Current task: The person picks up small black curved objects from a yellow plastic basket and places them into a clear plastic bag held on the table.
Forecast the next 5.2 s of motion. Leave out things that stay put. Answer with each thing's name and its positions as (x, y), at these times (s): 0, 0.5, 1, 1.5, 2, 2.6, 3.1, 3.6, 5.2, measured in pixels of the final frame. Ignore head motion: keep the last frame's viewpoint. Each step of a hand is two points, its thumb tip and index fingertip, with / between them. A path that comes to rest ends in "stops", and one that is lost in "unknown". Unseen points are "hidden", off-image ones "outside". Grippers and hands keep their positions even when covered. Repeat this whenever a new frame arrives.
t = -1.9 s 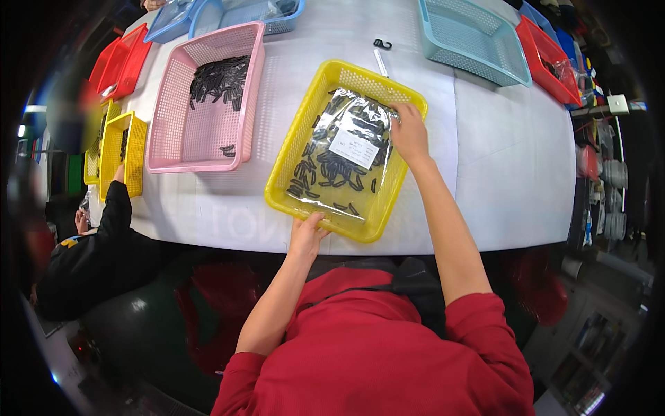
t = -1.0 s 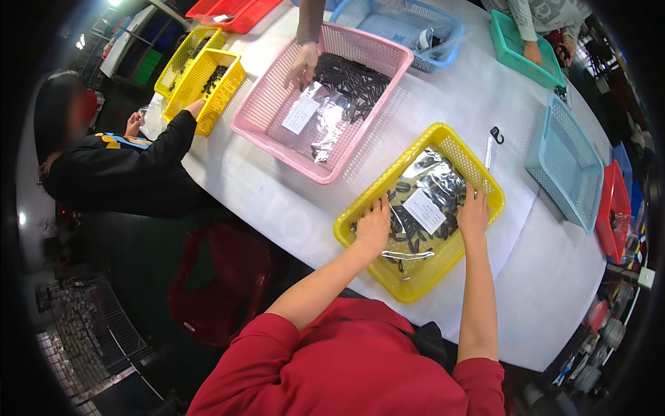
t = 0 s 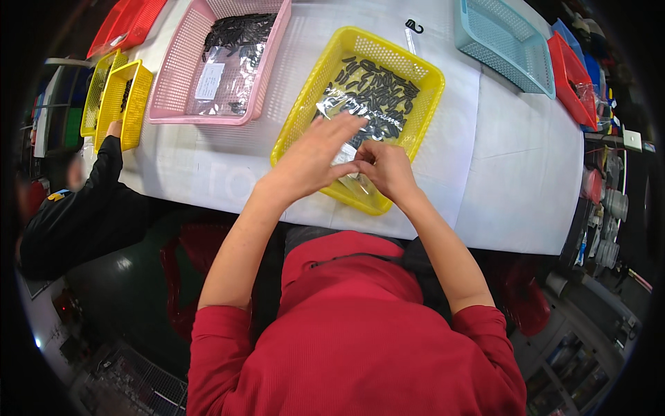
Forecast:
yellow plastic basket: (361, 120) (361, 120) (361, 120) (361, 120) (361, 120) (361, 120) (361, 120) (361, 120) (401, 117)
clear plastic bag with white label: (353, 140) (358, 166) (335, 163) (287, 189) (236, 165) (241, 168) (216, 195) (258, 190) (288, 143)
left hand: (349, 157)/(359, 120) (354, 153)/(345, 153) (353, 204)/(342, 197) (288, 198)/(286, 192) (204, 189)/(220, 172) (217, 225)/(243, 211) (193, 181)/(190, 157) (222, 203)/(227, 155) (263, 142)/(280, 114)
right hand: (351, 165)/(363, 161) (354, 205)/(351, 205) (357, 186)/(354, 188) (311, 202)/(320, 201) (285, 193)/(281, 188) (282, 166)/(283, 137) (257, 222)/(231, 199) (306, 202)/(284, 180) (342, 73)/(338, 63)

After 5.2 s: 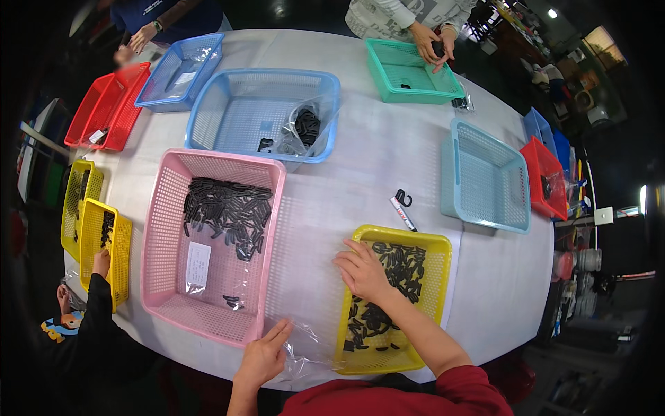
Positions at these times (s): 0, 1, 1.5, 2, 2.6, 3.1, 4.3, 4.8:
clear plastic bag with white label: (303, 352) (305, 347) (305, 345) (296, 348) (289, 366) (292, 360) stops
left hand: (279, 350)/(291, 325) (278, 346)/(291, 320) (280, 348)/(292, 321) (298, 368)/(307, 341) (284, 386)/(283, 360) (292, 383)/(291, 358) stops
right hand: (342, 270)/(337, 260) (343, 270)/(339, 263) (348, 277)/(341, 259) (351, 368)/(347, 362) (369, 367)/(371, 356) (357, 294)/(358, 288) (353, 280)/(357, 276) (353, 281)/(357, 277)

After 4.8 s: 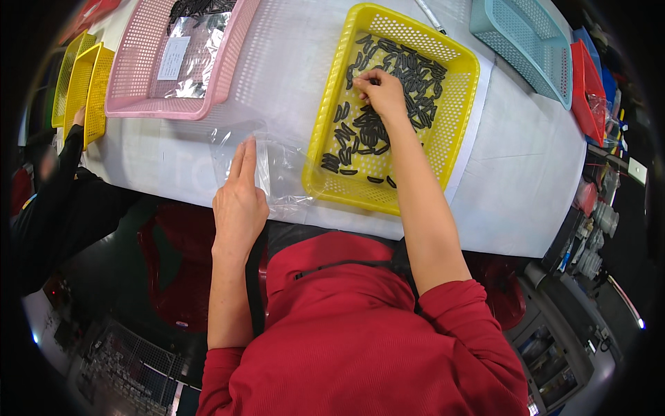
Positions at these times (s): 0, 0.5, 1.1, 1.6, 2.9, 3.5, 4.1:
right hand: (353, 82)/(359, 82) (359, 66)/(360, 71) (355, 79)/(360, 81) (362, 63)/(372, 67) (355, 62)/(362, 63) (353, 64)/(361, 62) (376, 79)/(368, 73)

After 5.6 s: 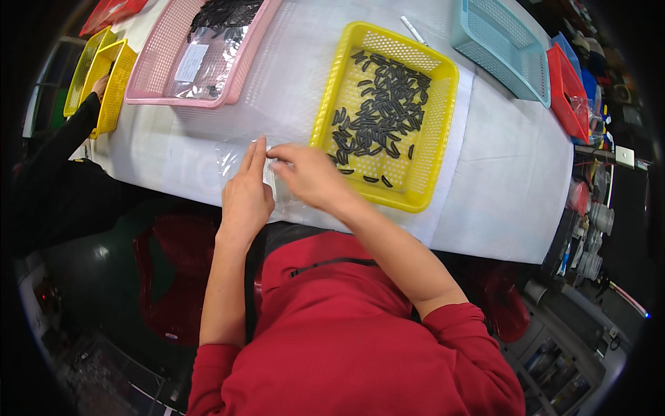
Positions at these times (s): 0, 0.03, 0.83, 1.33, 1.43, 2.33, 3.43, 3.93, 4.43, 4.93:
handful of black curved pieces: hidden hidden (375, 118) (361, 122) (337, 138) hidden hidden hidden hidden hidden
small black curved piece: hidden hidden hidden (344, 124) (315, 149) (269, 153) hidden hidden hidden hidden
small black curved piece: hidden hidden hidden hidden hidden hidden (344, 147) (267, 156) hidden hidden
right hand: (279, 159)/(275, 150) (290, 149)/(287, 140) (366, 124)/(366, 118) (343, 136)/(347, 129) (319, 154)/(324, 144) (379, 134)/(380, 122) (344, 156)/(346, 147) (342, 142)/(348, 137) (347, 139)/(352, 132) (343, 144)/(350, 137)

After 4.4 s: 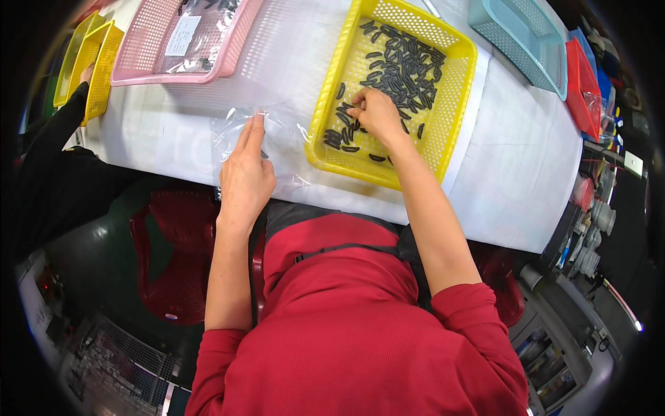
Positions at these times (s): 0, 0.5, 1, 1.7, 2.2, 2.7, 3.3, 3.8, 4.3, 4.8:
small black curved piece: (348, 107) (345, 111) (281, 150) hidden hidden hidden hidden hidden hidden hidden
small black curved piece: hidden hidden hidden (353, 115) (338, 119) (269, 154) (269, 154) hidden hidden hidden
small black curved piece: hidden hidden hidden hidden hidden (356, 132) (357, 129) (288, 150) hidden hidden
left hand: (254, 161)/(258, 113) (263, 159)/(265, 112) (268, 162)/(269, 114) (255, 162)/(258, 115) (261, 166)/(263, 120) (254, 168)/(254, 121) (259, 163)/(259, 119) (266, 164)/(266, 119) unknown
right hand: (352, 113)/(357, 106) (347, 118)/(355, 112) (292, 152)/(296, 146) (346, 123)/(349, 116) (341, 128)/(349, 124) (345, 118)/(353, 113) (360, 128)/(363, 122) (293, 154)/(300, 141) (353, 146)/(359, 138) (356, 150)/(360, 146)

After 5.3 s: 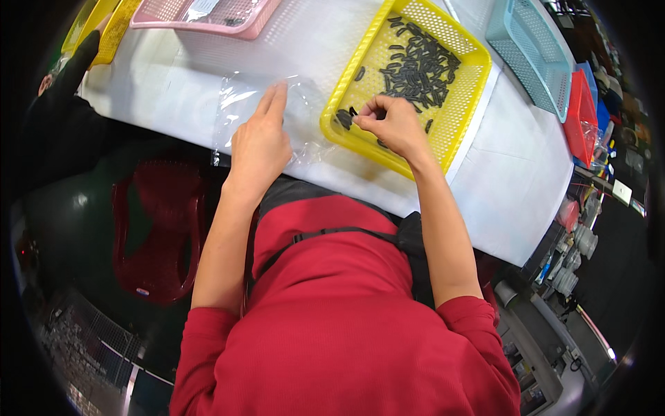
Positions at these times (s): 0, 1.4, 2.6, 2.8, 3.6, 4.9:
small black curved piece: (353, 112) (287, 125) hidden hidden hidden hidden
right hand: (360, 123)/(362, 120) (345, 127)/(352, 121) (394, 148)/(400, 144) (392, 150)/(398, 143) (388, 139)/(393, 133) (382, 122)/(386, 114)

